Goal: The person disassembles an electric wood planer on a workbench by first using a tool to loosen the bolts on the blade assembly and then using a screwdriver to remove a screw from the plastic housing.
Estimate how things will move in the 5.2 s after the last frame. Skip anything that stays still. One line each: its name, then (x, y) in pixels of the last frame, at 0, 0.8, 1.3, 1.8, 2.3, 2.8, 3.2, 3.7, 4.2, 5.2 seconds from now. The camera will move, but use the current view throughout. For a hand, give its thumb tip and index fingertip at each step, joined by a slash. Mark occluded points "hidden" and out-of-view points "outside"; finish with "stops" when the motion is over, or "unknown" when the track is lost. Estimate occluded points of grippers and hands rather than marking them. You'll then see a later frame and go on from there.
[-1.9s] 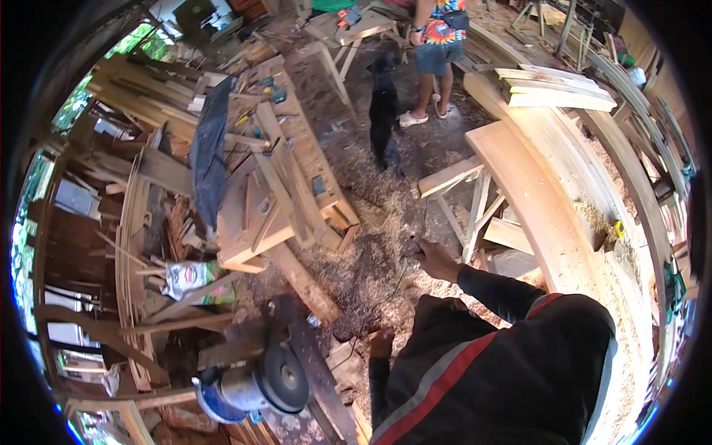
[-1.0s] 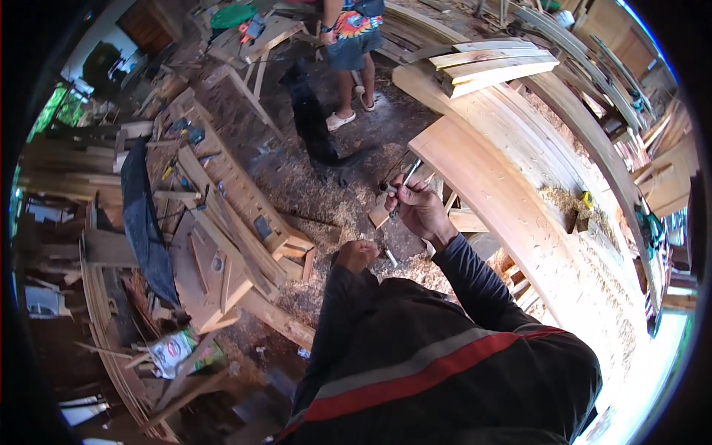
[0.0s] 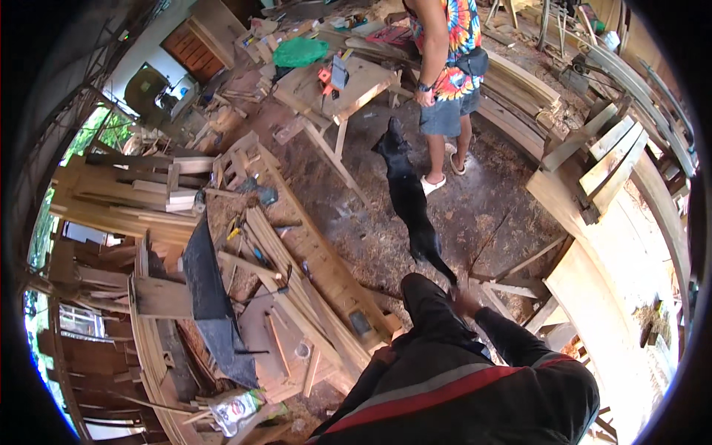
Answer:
Y-shaped metal socket wrench: (454, 293) (414, 228) (389, 192) (397, 201) (403, 209) (387, 163) (388, 186) (366, 178) (369, 147) (359, 80)
left hand: (400, 351)/(395, 351) (407, 313)/(408, 311) (400, 288)/(400, 285) (351, 287)/(353, 289) (328, 247)/(328, 253) (311, 116)/(306, 116) (340, 82)/(332, 75) (338, 81)/(338, 71) (329, 84)/(333, 73) (340, 72)/(341, 70)
right hand: (456, 293)/(456, 291) (433, 227)/(437, 227) (395, 196)/(397, 197) (439, 241)/(444, 244) (399, 210)/(405, 206) (382, 167)/(386, 165) (383, 186)/(385, 188) (364, 175)/(367, 178) (366, 144)/(372, 147) (356, 78)/(359, 82)

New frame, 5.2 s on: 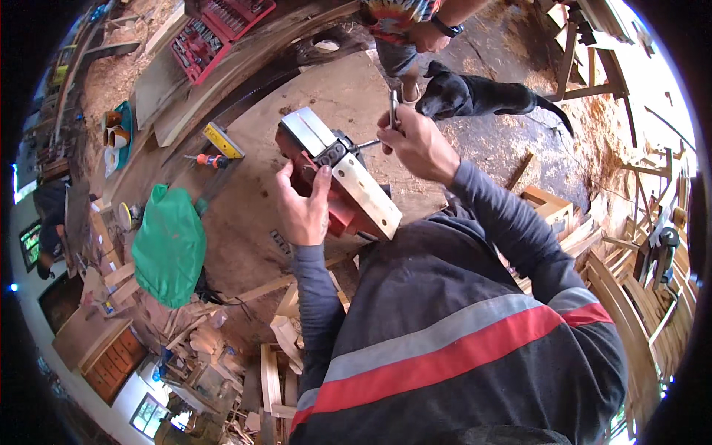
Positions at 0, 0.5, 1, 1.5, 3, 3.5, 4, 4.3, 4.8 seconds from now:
Y-shaped metal socket wrench: (390, 130) (365, 129) (350, 128) (346, 131) hidden (353, 171) (335, 136) (328, 133) (333, 136)
orange electric wood planer: (337, 178) (330, 189) (334, 197) stops
dark metal planer blade clamp: (333, 155) (321, 170) stops
left hand: (326, 169)/(290, 164) (317, 189)/(290, 189) (265, 189)/(241, 188) (251, 141)/(231, 133) (362, 99)/(382, 100) (323, 104)/(338, 87) (334, 143)/(323, 100) (329, 147)/(330, 133) (335, 147)/(337, 137)
right hand: (384, 133)/(387, 131) (360, 136)/(365, 127) (344, 135)/(351, 132) (342, 139)/(348, 137) (351, 170)/(362, 169) (347, 180)/(352, 157) (332, 105)/(312, 92) (388, 83)/(388, 64) (337, 139)/(336, 128)

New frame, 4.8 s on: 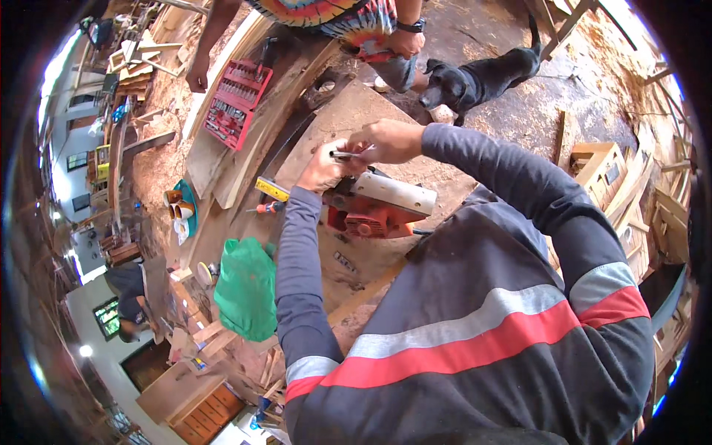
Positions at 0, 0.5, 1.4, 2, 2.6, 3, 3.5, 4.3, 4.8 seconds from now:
Y-shaped metal socket wrench: (356, 155) (358, 152) (365, 142) (366, 149) (354, 148) (360, 148) (350, 149) (356, 146) (357, 148)
right hand: (357, 155)/(356, 148) (370, 123)/(355, 108) (357, 140)/(363, 137) (358, 127)/(382, 143) (365, 145)/(358, 144) (382, 105)/(356, 96) (431, 120)/(425, 108) (429, 124)/(428, 117) (435, 127)/(433, 120)

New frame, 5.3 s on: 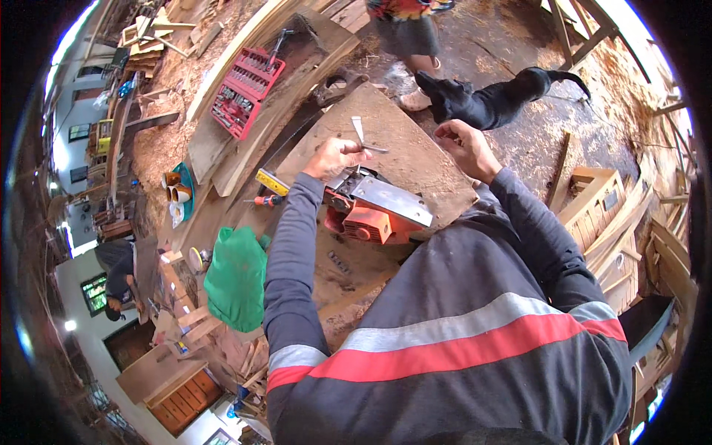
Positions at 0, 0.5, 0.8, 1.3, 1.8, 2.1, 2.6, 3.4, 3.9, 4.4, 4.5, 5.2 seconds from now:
Y-shaped metal socket wrench: (363, 146) (365, 149) (368, 146) (372, 147) (370, 146) (352, 157) (358, 157) (352, 159) (352, 156) (362, 161) stops
left hand: (366, 160)/(368, 157) (367, 159)/(369, 159) (368, 160)/(368, 157) (369, 161)/(371, 155) (371, 166)/(369, 159) (358, 172)/(358, 166) (361, 174)/(362, 170) (358, 175)/(363, 168) (354, 166)/(360, 171) (361, 173)/(366, 171) (358, 173)/(366, 173) (365, 175)/(361, 168)
right hand: (441, 141)/(440, 135) (440, 142)/(439, 135) (436, 142)/(435, 136) (437, 141)/(436, 135) (368, 132)/(373, 139) (353, 164)/(367, 155) (338, 139)/(377, 171) (376, 107)/(358, 98) (427, 129)/(421, 114) (431, 139)/(425, 124) (430, 138)/(425, 123) (428, 145)/(425, 136)

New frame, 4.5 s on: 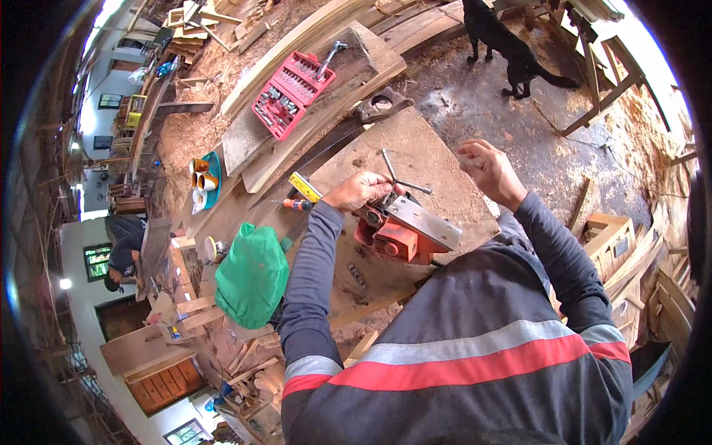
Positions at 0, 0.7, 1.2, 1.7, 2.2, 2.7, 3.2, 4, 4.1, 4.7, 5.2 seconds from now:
Y-shaped metal socket wrench: (395, 180) (396, 180) (393, 177) (390, 176) (393, 174) (394, 173) (393, 169) (380, 166) (387, 167) (330, 166) (314, 258)
left hand: (392, 191)/(399, 192) (398, 194)/(394, 187) (396, 190)/(394, 184) (395, 188)/(393, 183) (394, 189)/(396, 177) (398, 188)/(399, 179) (395, 179)/(396, 180) (393, 185)/(393, 174) (386, 178)/(393, 174) (342, 173)/(338, 171) (323, 252)/(315, 258)
right hand: (464, 167)/(460, 153) (461, 174)/(458, 165) (478, 166)/(473, 159) (476, 162)/(472, 156) (474, 156)/(469, 150) (468, 159)/(465, 154) (470, 162)/(468, 157) (461, 164)/(458, 159) (461, 165)/(459, 160) (381, 193)/(394, 193) (388, 167)/(388, 160)

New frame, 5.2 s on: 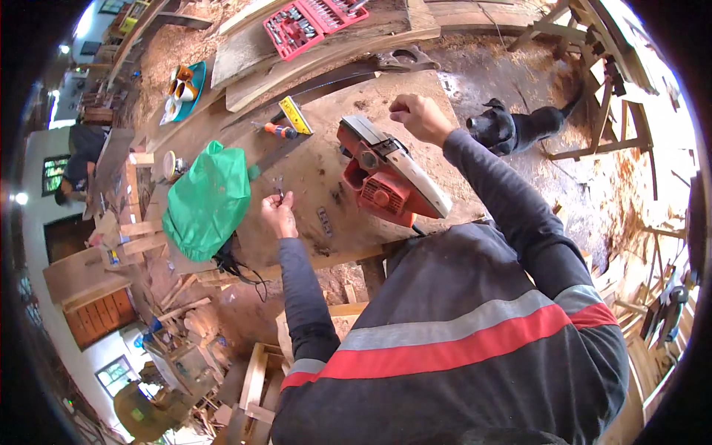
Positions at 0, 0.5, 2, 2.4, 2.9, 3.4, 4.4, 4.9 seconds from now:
Y-shaped metal socket wrench: (280, 194) (301, 186) stops
left hand: (291, 190)/(281, 194) (341, 162)/(316, 159) (363, 154)/(345, 147) (361, 154)/(343, 147) (363, 155)/(345, 149) (377, 152)/(371, 137) (365, 150)/(332, 129) (371, 151)/(337, 133)
right hand: (393, 118)/(394, 112) (390, 139)/(390, 134) (388, 145)/(382, 137) (395, 144)/(385, 140) (392, 145)/(386, 138) (390, 135)/(389, 125) (382, 147)/(385, 147) (384, 149)/(385, 145)

